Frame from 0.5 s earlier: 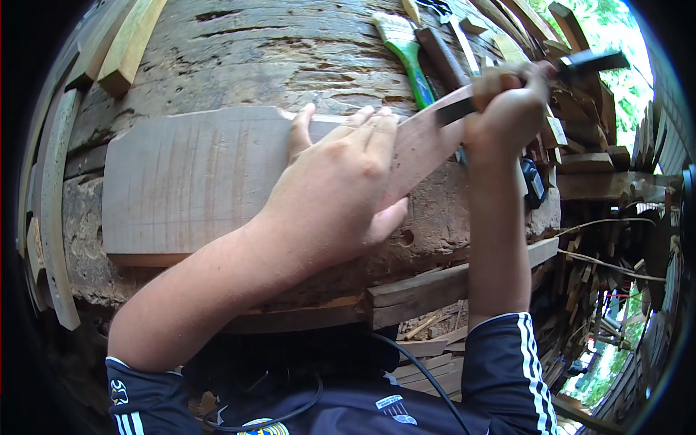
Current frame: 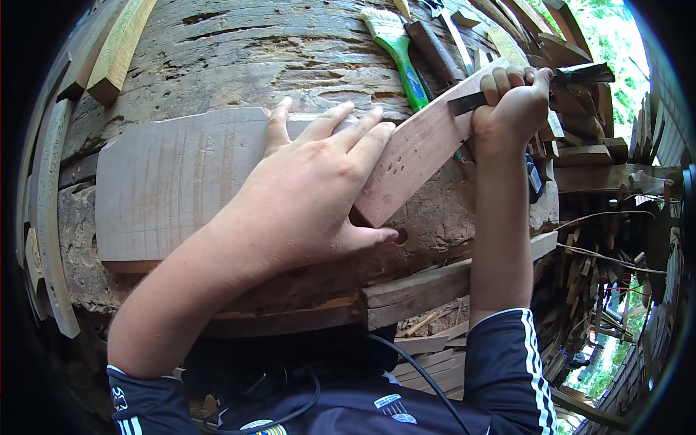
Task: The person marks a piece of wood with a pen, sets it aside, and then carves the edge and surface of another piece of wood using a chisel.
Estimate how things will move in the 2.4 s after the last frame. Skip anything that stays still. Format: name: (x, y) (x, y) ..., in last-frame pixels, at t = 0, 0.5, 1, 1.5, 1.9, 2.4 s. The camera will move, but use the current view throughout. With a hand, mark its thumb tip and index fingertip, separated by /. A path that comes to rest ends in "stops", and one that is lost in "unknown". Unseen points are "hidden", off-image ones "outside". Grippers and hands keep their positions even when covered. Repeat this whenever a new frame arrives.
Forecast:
black-handled chisel: (530, 86) (515, 78) (470, 80) (480, 85) (511, 86) (503, 81)
narrow pinkish wooden plank: (431, 138) (428, 142) (403, 158) (397, 173) (431, 110) (429, 102)
left hand: (377, 230)/(381, 125) (355, 222)/(376, 149) (349, 209)/(366, 158) (357, 211)/(368, 150) (370, 217)/(370, 126) (369, 199)/(366, 116)
right hand: (550, 68)/(523, 76) (528, 58)/(499, 76) (507, 47)/(466, 92) (514, 54)/(475, 101) (531, 66)/(500, 85) (518, 57)/(487, 79)

